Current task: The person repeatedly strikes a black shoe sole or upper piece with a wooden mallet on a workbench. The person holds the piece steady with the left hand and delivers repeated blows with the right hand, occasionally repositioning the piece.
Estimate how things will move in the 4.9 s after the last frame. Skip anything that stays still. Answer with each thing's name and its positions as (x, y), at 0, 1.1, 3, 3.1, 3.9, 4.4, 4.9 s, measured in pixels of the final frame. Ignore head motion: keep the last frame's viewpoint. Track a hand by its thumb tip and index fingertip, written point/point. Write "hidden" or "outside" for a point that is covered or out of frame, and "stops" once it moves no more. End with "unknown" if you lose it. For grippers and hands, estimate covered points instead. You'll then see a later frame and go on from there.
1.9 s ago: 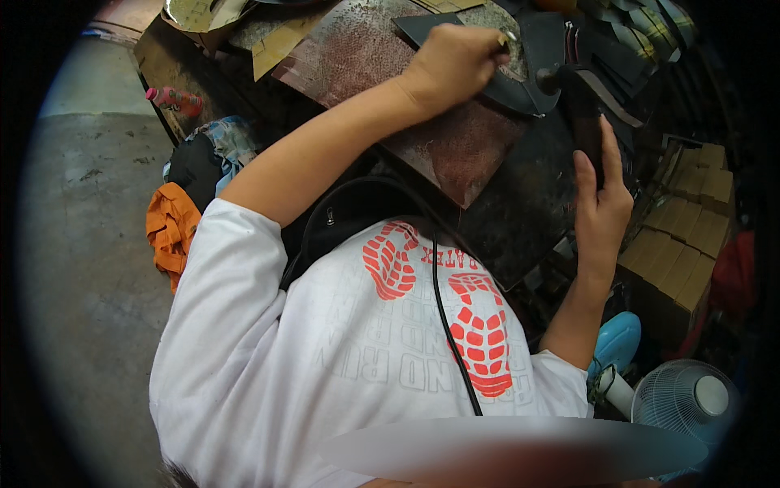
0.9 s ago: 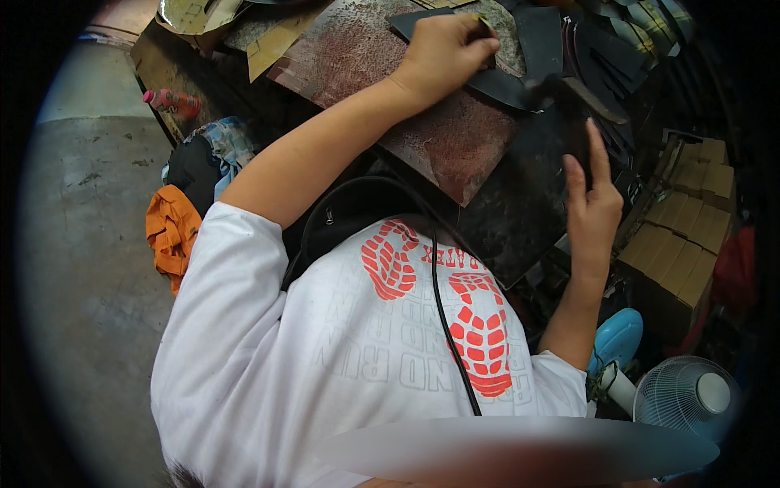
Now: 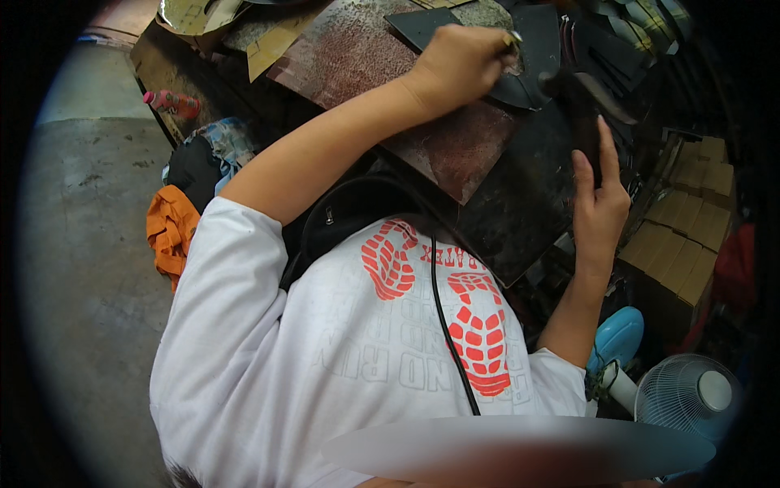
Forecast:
hammer with dark wooden handle: (583, 116) (561, 129) (702, 293) (707, 314) (563, 134) (569, 129) (548, 114)
curved black leather shoe upper: (512, 89) (502, 88) (520, 96) (522, 96) (497, 82) (507, 69) (473, 60)
thin awl with brass-colored end: (511, 39) (493, 30) (525, 49) (531, 53) (399, 31) (474, 7) (475, 15)
left hand: (507, 59)/(507, 50) (504, 51)/(499, 48) (526, 71)/(523, 60) (529, 74)/(527, 63) (398, 28)/(403, 22) (484, 34)/(483, 37) outside
right hand: (570, 152)/(588, 122) (560, 163)/(580, 126) (716, 281)/(697, 211) (738, 333)/(719, 237) (555, 168)/(578, 138) (560, 169)/(581, 137) (543, 151)/(566, 114)

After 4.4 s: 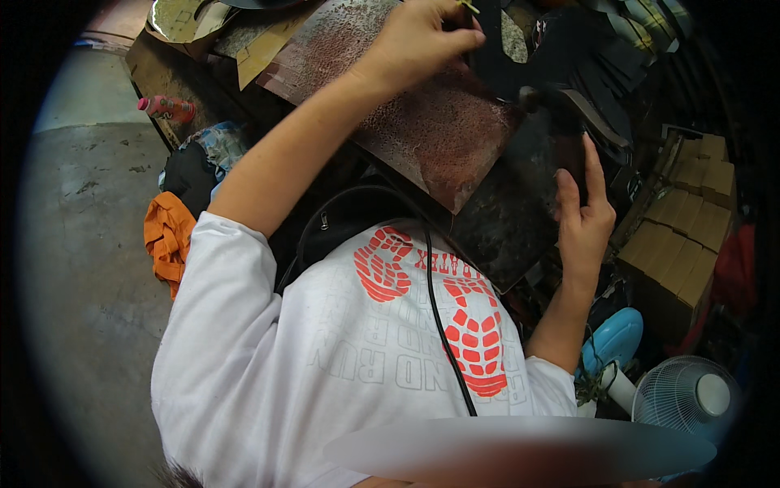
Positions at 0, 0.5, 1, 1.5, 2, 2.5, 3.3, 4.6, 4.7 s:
hammer with dark wooden handle: (567, 132) (545, 117) (550, 123) (702, 288) (553, 124) (703, 208) (563, 125) (569, 130) (582, 137)
curved black leather shoe upper: (502, 71) (466, 62) (488, 86) (517, 88) (494, 84) (512, 86) (498, 86) (489, 70) (486, 78)
thin awl with brass-colored end: (468, 7) (469, 15) (469, 22) (513, 48) (462, 14) (490, 31) (484, 24) (458, 3) (466, 3)
left hand: (479, 35)/(477, 37) outside (482, 48)/(483, 42) (508, 66)/(504, 54) (476, 32)/(480, 36) (500, 56)/(495, 46) (496, 49)/(494, 42) (485, 29)/(488, 33) (475, 25)/(475, 29)
right hand: (557, 173)/(579, 140) (540, 155)/(564, 117) (546, 165)/(571, 128) (735, 290)/(732, 196) (547, 164)/(570, 125) (687, 218)/(699, 170) (566, 174)/(590, 139) (559, 171)/(582, 137) (567, 176)/(591, 140)

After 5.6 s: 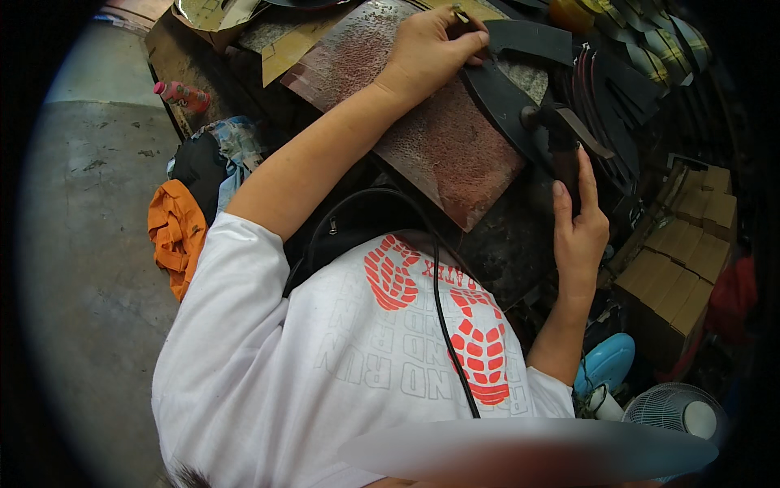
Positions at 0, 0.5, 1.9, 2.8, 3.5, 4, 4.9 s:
hammer with dark wooden handle: (562, 146) (582, 144) (604, 118) (657, 167) (691, 202) (618, 152) (569, 147)
curved black leather shoe upper: (495, 88) (505, 96) (526, 114) (527, 115) (520, 112) (520, 111) (500, 106)
thin awl with brass-colored end: (469, 22) (495, 34) (538, 67) (543, 70) (519, 47) (506, 35) (497, 36)
left hand: (492, 41)/(491, 38) (504, 58)/(501, 46) (526, 75)/(524, 67) (528, 80)/(525, 73) (525, 72)/(522, 62) (518, 51)/(518, 53) (502, 54)/(500, 55)
right hand: (559, 182)/(584, 147) (582, 187)/(598, 151) (610, 173)/(625, 139) (634, 192)/(654, 152) (679, 237)/(688, 186) (600, 170)/(605, 159) (561, 181)/(581, 154)

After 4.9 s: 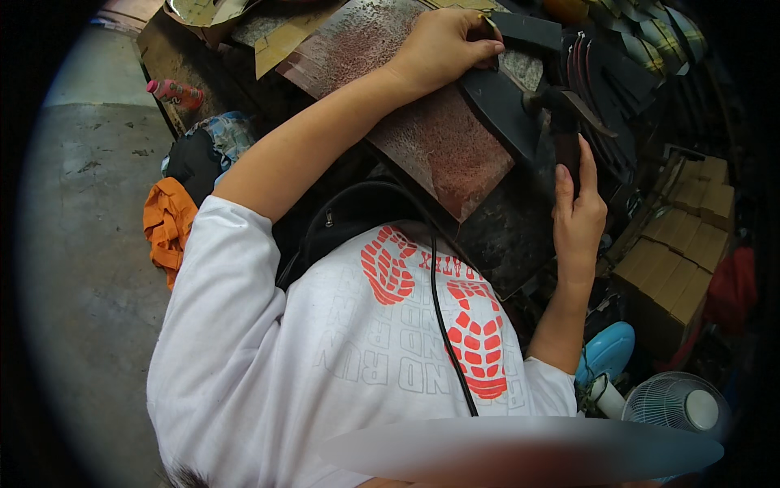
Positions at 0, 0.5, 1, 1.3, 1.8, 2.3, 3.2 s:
hammer with dark wooden handle: (565, 134) (566, 131) (588, 122) (566, 135) (692, 217) (569, 143) (572, 148)
curved black leather shoe upper: (495, 94) (493, 96) (510, 106) (494, 99) (517, 110) (499, 102) (499, 103)
thin awl with brass-colored end: (491, 24) (486, 26) (521, 53) (487, 25) (536, 65) (496, 31) (505, 35)
left hand: (496, 42)/(494, 43) (493, 47)/(490, 51) (507, 65)/(508, 58) (495, 44)/(495, 44) (518, 76)/(518, 70) (508, 54)/(505, 49) (514, 58)/(512, 51)
right hand: (559, 169)/(577, 142) (568, 170)/(585, 140) (580, 162)/(602, 128) (559, 174)/(583, 141) (670, 208)/(670, 164) (564, 181)/(584, 148) (567, 188)/(587, 154)

